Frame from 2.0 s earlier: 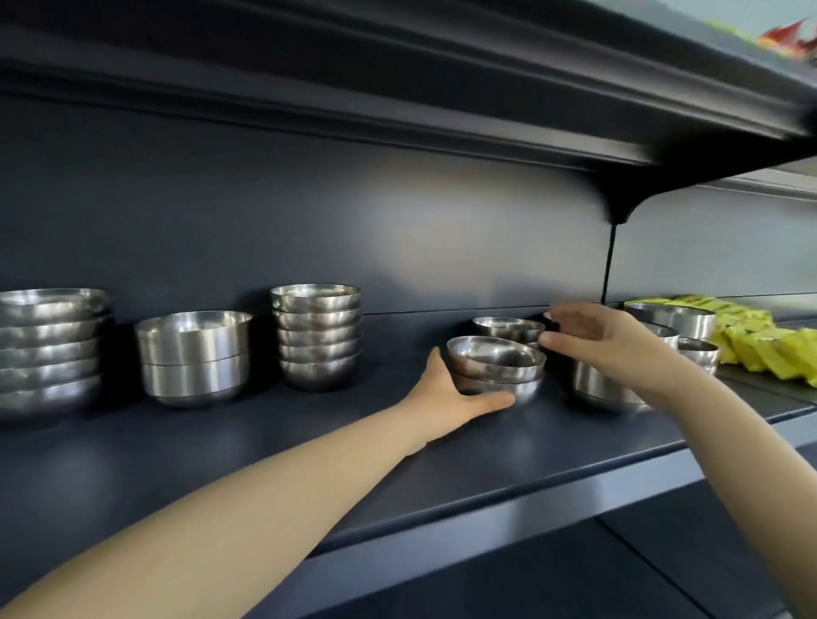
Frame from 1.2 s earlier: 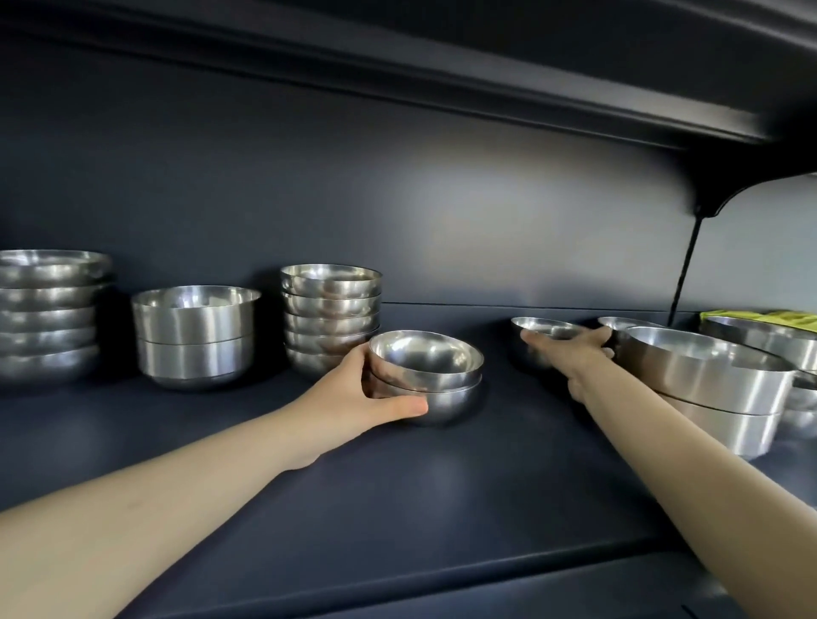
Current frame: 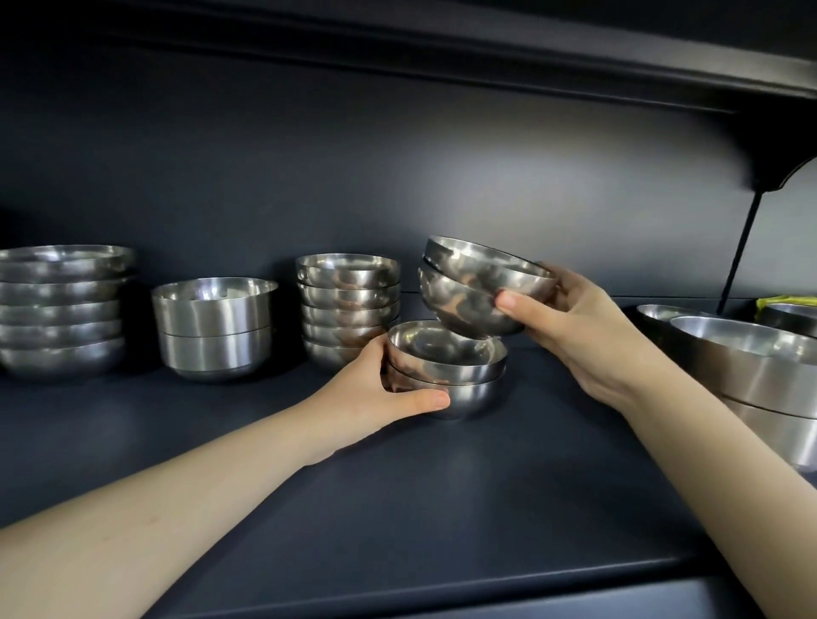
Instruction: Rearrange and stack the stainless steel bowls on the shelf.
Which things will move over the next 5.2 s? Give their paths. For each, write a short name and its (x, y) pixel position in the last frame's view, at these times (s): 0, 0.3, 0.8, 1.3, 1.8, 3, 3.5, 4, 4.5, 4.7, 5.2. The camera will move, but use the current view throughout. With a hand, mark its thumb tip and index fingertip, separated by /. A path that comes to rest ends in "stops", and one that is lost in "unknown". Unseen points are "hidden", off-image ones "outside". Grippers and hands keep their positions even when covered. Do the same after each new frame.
pair of rounded steel bowls: (446, 369) (446, 382) (458, 391) (512, 416) (541, 410) (569, 412) (572, 423) (549, 425) (540, 420) (529, 409) (477, 358)
pair of rounded steel bowls: (485, 287) (454, 325) (459, 333) (517, 360) (551, 356) (586, 355) (587, 362) (557, 365) (549, 363) (538, 354) (480, 317)
rounded steel bowl: outside outside outside outside outside outside (776, 253) (564, 294) (560, 311) (549, 306) (483, 282)
left hand: (445, 401)/(423, 354) (445, 399)/(425, 343) (457, 410)/(436, 365) (570, 476)/(502, 392) (580, 449)/(517, 392) (605, 438)/(566, 384) (611, 460)/(561, 401) (567, 456)/(534, 390) (558, 452)/(519, 388) (544, 432)/(515, 374) (493, 369)/(445, 351)
right hand: (490, 310)/(500, 275) (458, 346)/(469, 300) (482, 349)/(504, 300) (790, 430)/outside outside outside outside (587, 302)/(602, 259) (600, 341)/(594, 278) (596, 331)/(607, 266) (569, 350)/(582, 311)

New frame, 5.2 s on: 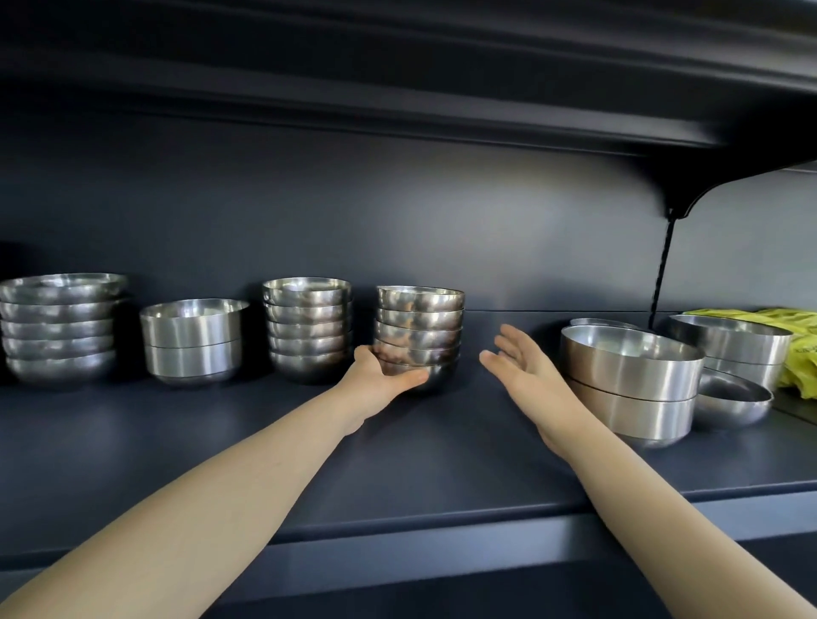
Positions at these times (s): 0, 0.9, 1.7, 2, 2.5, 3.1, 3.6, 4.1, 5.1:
pair of rounded steel bowls: (419, 365) (407, 352) stops
pair of straight-sided steel bowls: (631, 384) (631, 384) (559, 370) (554, 363) (538, 355) (535, 352) (512, 344) (506, 345) (513, 342)
pair of straight-sided steel bowls: (729, 352) (729, 352) (729, 352) (729, 352) (723, 350) (734, 321) (558, 260) (512, 289) (510, 287)
left hand: (426, 372)/(391, 359) (419, 357)/(363, 342) (582, 372)/(511, 348) (581, 369)/(531, 350) (557, 357)/(514, 349) (546, 357)/(507, 340) (527, 349)/(483, 334) (527, 342)/(468, 326) (530, 339)/(465, 311)
right hand: (479, 354)/(498, 323) (565, 391)/(583, 348) (619, 382)/(623, 350) (733, 329)/(770, 307) (702, 351)/(785, 325) (714, 327)/(756, 298) (555, 255)/(567, 252) (507, 292)/(529, 284) (640, 370)/(653, 308)

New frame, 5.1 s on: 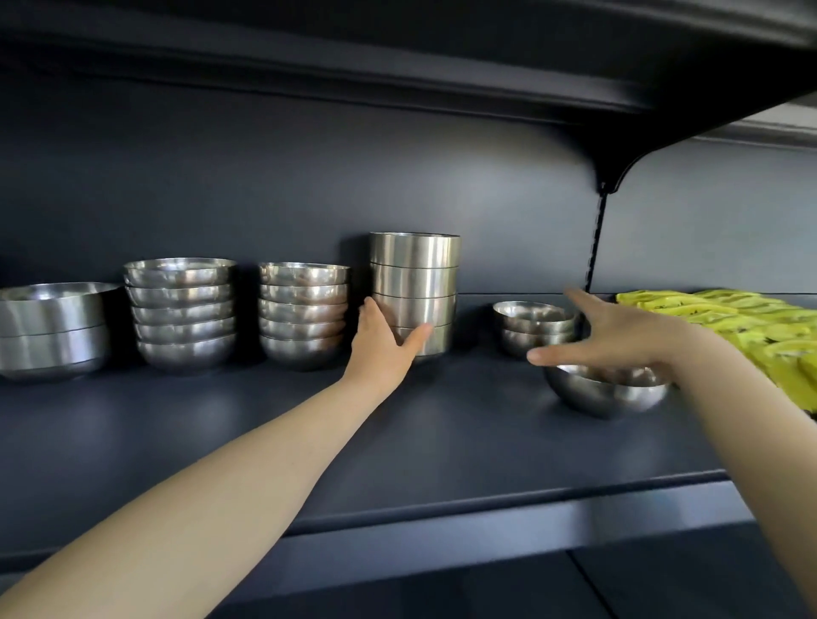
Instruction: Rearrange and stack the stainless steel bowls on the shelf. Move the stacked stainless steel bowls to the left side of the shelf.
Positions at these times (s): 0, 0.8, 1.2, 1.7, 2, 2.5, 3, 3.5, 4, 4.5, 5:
pair of rounded steel bowls: (303, 341) (303, 341) (303, 341) (303, 341) (303, 341) (303, 341) (303, 341) (306, 341) (283, 374) (262, 385) outside
pair of rounded steel bowls: (303, 304) (303, 304) (303, 304) (303, 304) (303, 304) (303, 304) (303, 304) (304, 306) (279, 327) (258, 333) outside
rounded steel bowl: (304, 274) (304, 274) (304, 274) (304, 274) (304, 274) (304, 274) (304, 274) (304, 275) (280, 285) (256, 287) outside
rounded steel bowl: (606, 385) (548, 275) (533, 295) (537, 299) (532, 306) (532, 305) (532, 305) (532, 305) (532, 305) (532, 305) hidden
left hand: (427, 321)/(365, 292) (426, 331)/(365, 295) (422, 334)/(368, 294) (422, 334)/(369, 293) (421, 334)/(368, 293) (423, 337)/(366, 295) (321, 358)/(283, 340) (308, 353)/(260, 327) (265, 400)/(246, 366) (246, 419)/(220, 375) outside
right hand: (527, 353)/(559, 286) (521, 271)/(564, 235) (508, 295)/(545, 263) (511, 299)/(552, 266) (509, 305)/(547, 274) (509, 295)/(546, 264) (368, 295)/(373, 289) (316, 257)/(339, 279) (312, 295)/(313, 291) (288, 298)/(275, 302) outside

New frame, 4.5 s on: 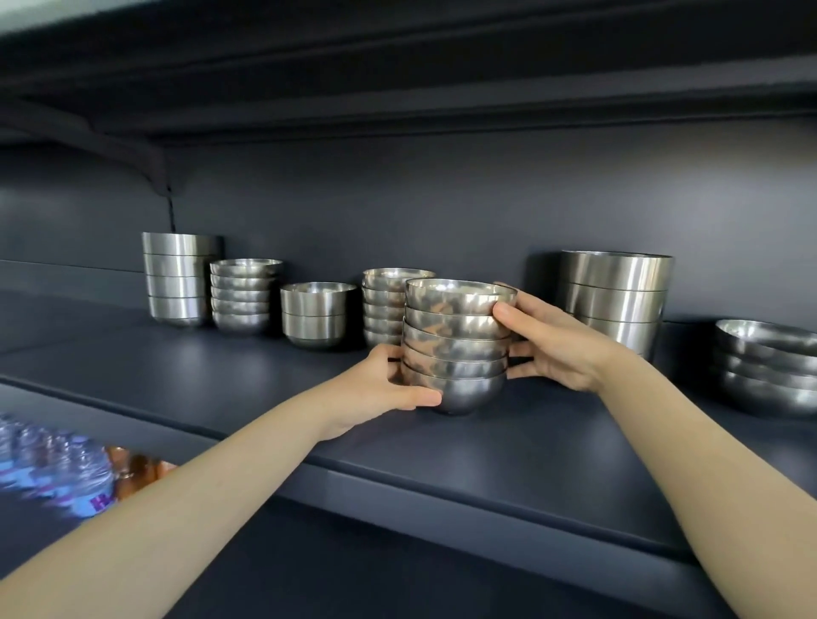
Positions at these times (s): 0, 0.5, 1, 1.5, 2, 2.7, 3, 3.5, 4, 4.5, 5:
pair of rounded steel bowls: (454, 380) (195, 377) outside outside outside outside outside outside outside outside outside
pair of rounded steel bowls: (457, 336) (197, 319) outside outside outside outside outside outside outside outside outside
rounded steel bowl: (460, 297) (197, 268) outside outside outside outside outside outside outside outside outside
left hand: (443, 405)/(423, 365) (177, 401)/(169, 351) outside outside outside outside outside outside outside outside outside
right hand: (489, 310)/(473, 311) (219, 278)/(250, 289) outside outside outside outside outside outside outside outside outside

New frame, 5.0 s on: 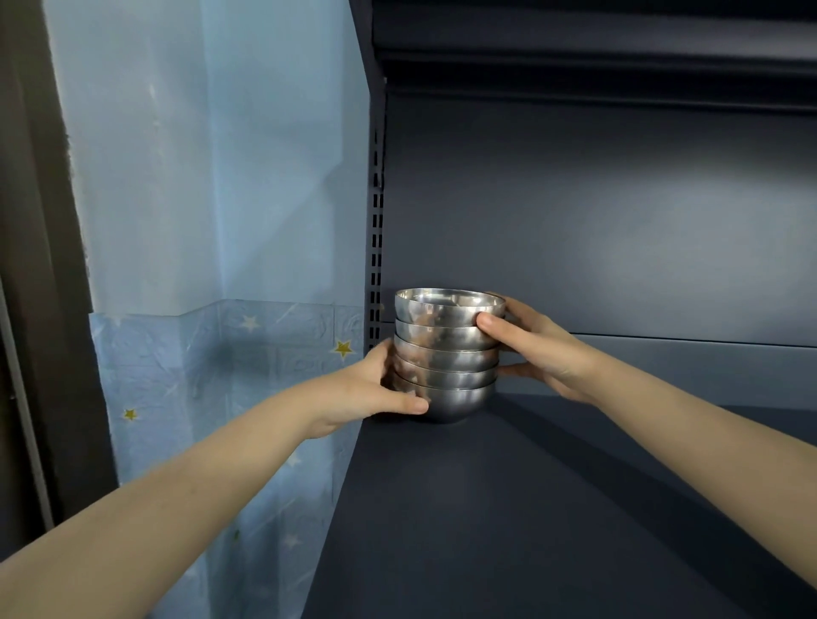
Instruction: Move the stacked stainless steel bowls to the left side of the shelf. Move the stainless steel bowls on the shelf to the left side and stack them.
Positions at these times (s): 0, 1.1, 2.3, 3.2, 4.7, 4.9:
pair of rounded steel bowls: (444, 391) (444, 391) (498, 392) stops
pair of rounded steel bowls: (447, 348) (448, 348) (524, 353) stops
rounded steel bowl: (449, 308) (451, 313) (541, 320) stops
left hand: (432, 407)/(426, 362) (452, 404)/(427, 345) outside unknown

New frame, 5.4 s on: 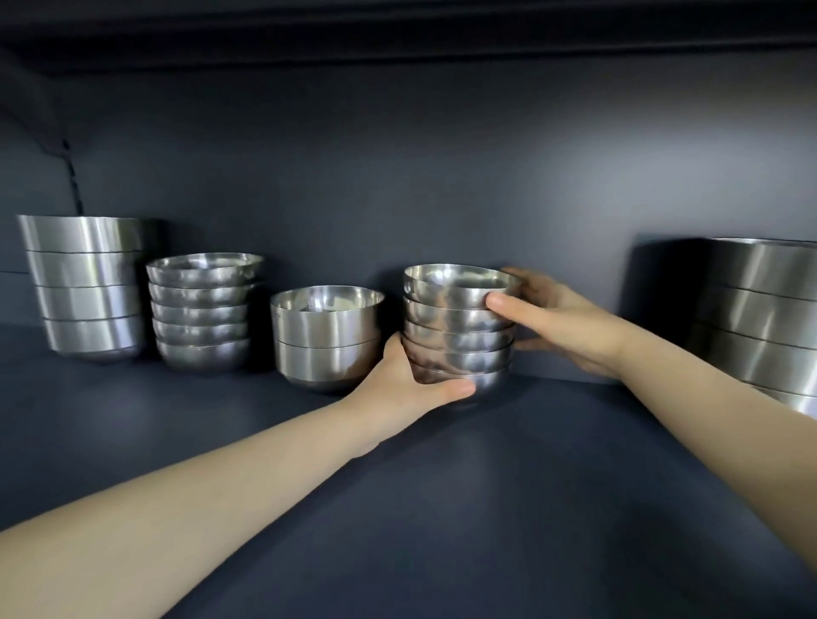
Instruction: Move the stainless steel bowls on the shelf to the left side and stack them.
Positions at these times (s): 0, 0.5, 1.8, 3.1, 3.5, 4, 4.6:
stack of five rounded steel bowls: (460, 328) (459, 335) hidden outside outside outside outside

